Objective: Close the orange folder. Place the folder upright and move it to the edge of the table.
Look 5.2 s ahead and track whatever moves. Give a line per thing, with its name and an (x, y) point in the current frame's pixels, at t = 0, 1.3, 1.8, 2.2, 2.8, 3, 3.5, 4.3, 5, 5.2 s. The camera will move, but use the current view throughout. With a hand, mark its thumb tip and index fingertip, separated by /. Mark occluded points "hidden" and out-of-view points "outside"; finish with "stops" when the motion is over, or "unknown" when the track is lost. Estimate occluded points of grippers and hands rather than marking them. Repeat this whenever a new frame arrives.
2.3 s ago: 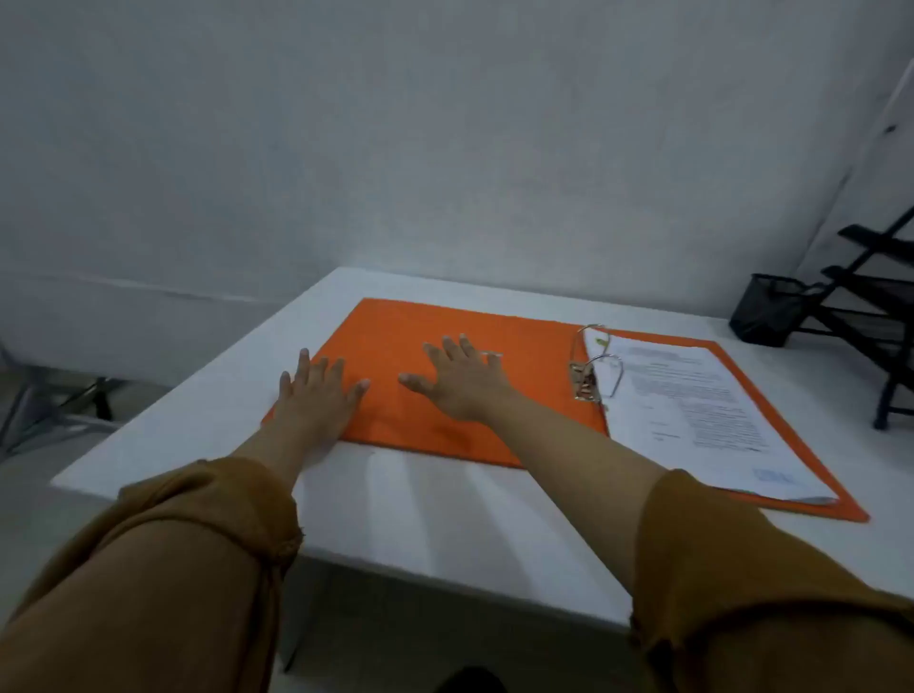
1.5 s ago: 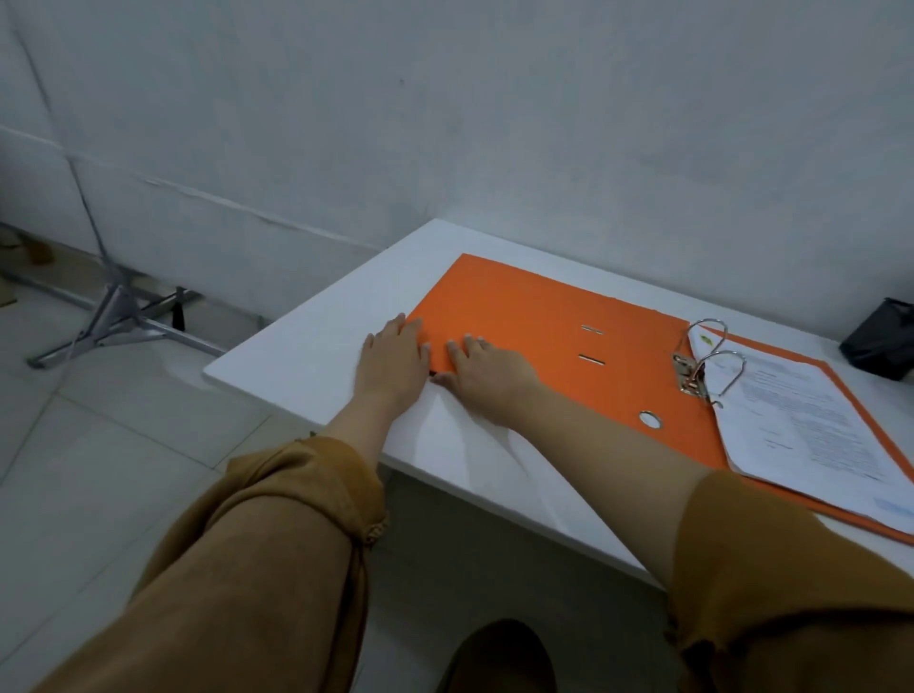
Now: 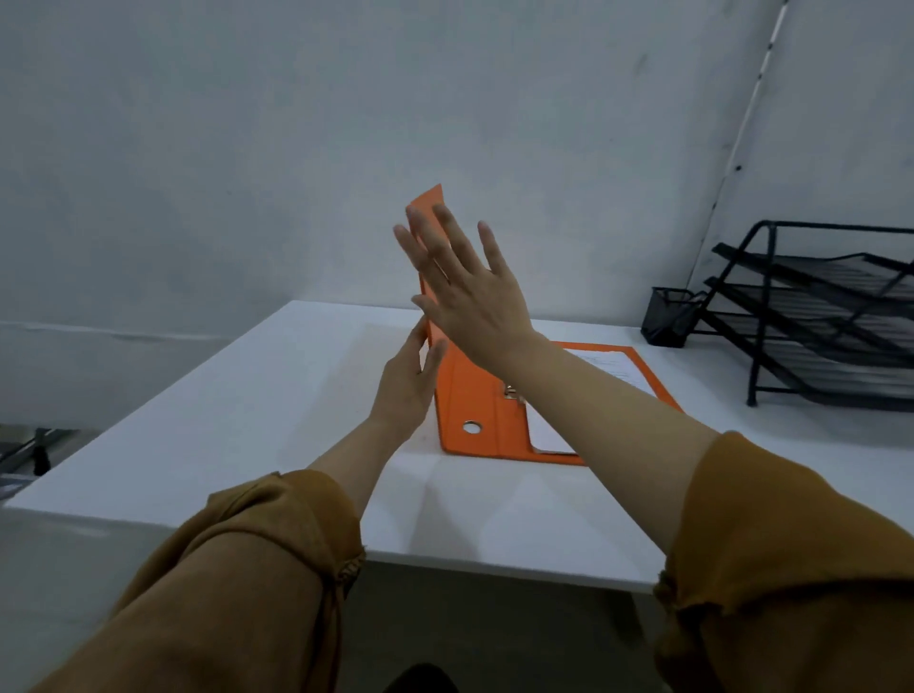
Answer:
orange lever arch folder: (507, 386) (595, 373) (594, 380) (591, 382) (593, 380) (590, 380) (574, 380) (534, 372) (530, 363) (529, 362)
left hand: (446, 333)/(434, 309) (611, 415)/(600, 381) (620, 425)/(606, 396) (609, 436)/(601, 405) (498, 372)/(527, 369) (486, 375)/(532, 362) (503, 370)/(541, 368) (508, 371)/(541, 359) (515, 387)/(528, 346) (517, 380)/(526, 346)
right hand: (420, 292)/(409, 225) (647, 421)/(631, 381) (652, 437)/(635, 398) (650, 451)/(635, 411) (512, 390)/(533, 398) (505, 400)/(523, 394) (543, 418)/(539, 389) (621, 403)/(560, 365) (612, 395)/(579, 343) (607, 396)/(578, 341)

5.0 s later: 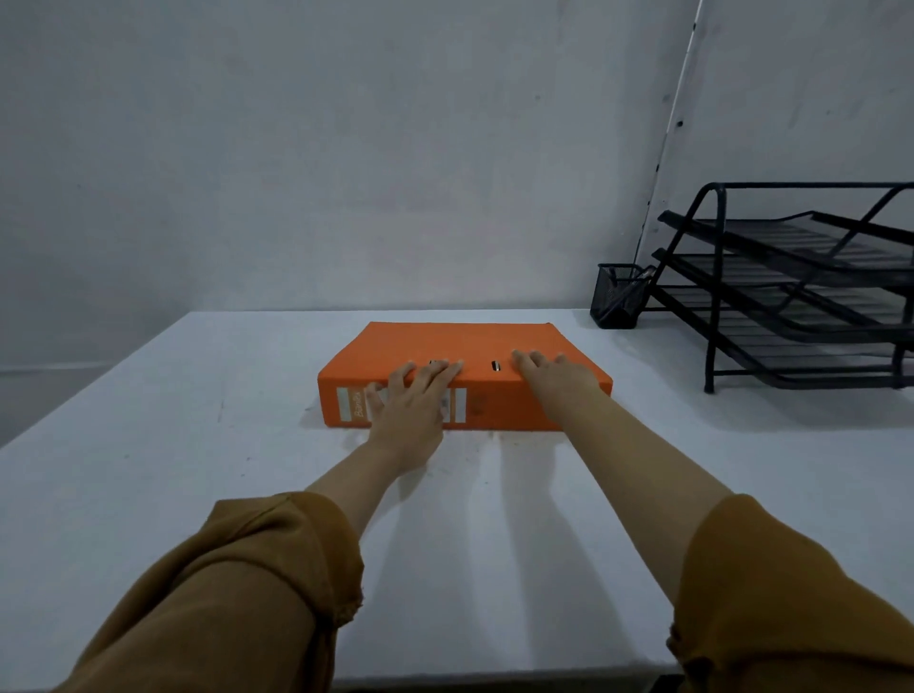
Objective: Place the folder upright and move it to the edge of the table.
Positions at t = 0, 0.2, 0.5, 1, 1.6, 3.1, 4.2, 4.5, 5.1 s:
orange lever arch folder: (464, 369) (463, 367) (461, 368) (465, 367) (430, 303) (530, 281) (228, 297) (133, 303) (73, 300)
left hand: (443, 405)/(455, 354) (445, 397)/(452, 353) (394, 369)/(373, 329) (367, 368)/(334, 379) (388, 175)/(349, 151) (519, 280)/(503, 252) (184, 300)/(192, 273) (74, 309)/(88, 280) (48, 388)/(49, 358)
right hand: (556, 401)/(516, 343) (551, 403)/(515, 340) (515, 425)/(493, 342) (480, 402)/(484, 352) (444, 328)/(471, 293) (526, 321)/(536, 297) (218, 344)/(281, 313) (123, 355)/(201, 317) (78, 418)/(147, 367)

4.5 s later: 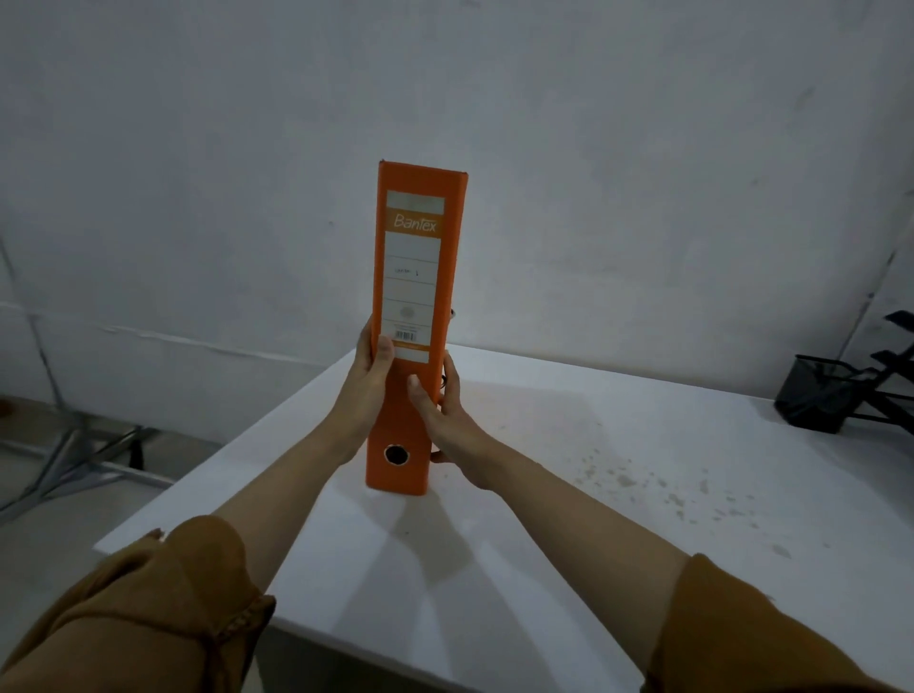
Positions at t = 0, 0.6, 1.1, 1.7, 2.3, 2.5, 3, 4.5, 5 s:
orange lever arch folder: (413, 329) (364, 318) (353, 302) (355, 276) (354, 267) (354, 267) (349, 268) (340, 269) (346, 274)
left hand: (388, 329)/(389, 306) (341, 383)/(336, 359) (331, 392)/(331, 375) (336, 358)/(332, 349) (332, 352)/(329, 346) (333, 354)/(328, 349) (331, 355)/(323, 351) (324, 353)/(304, 339) (356, 412)/(336, 395)
right hand: (402, 369)/(441, 347) (352, 411)/(389, 379) (345, 414)/(378, 378) (355, 382)/(371, 362) (360, 371)/(376, 349) (360, 369)/(374, 350) (358, 369)/(372, 359) (347, 401)/(349, 383) (396, 429)/(400, 407)

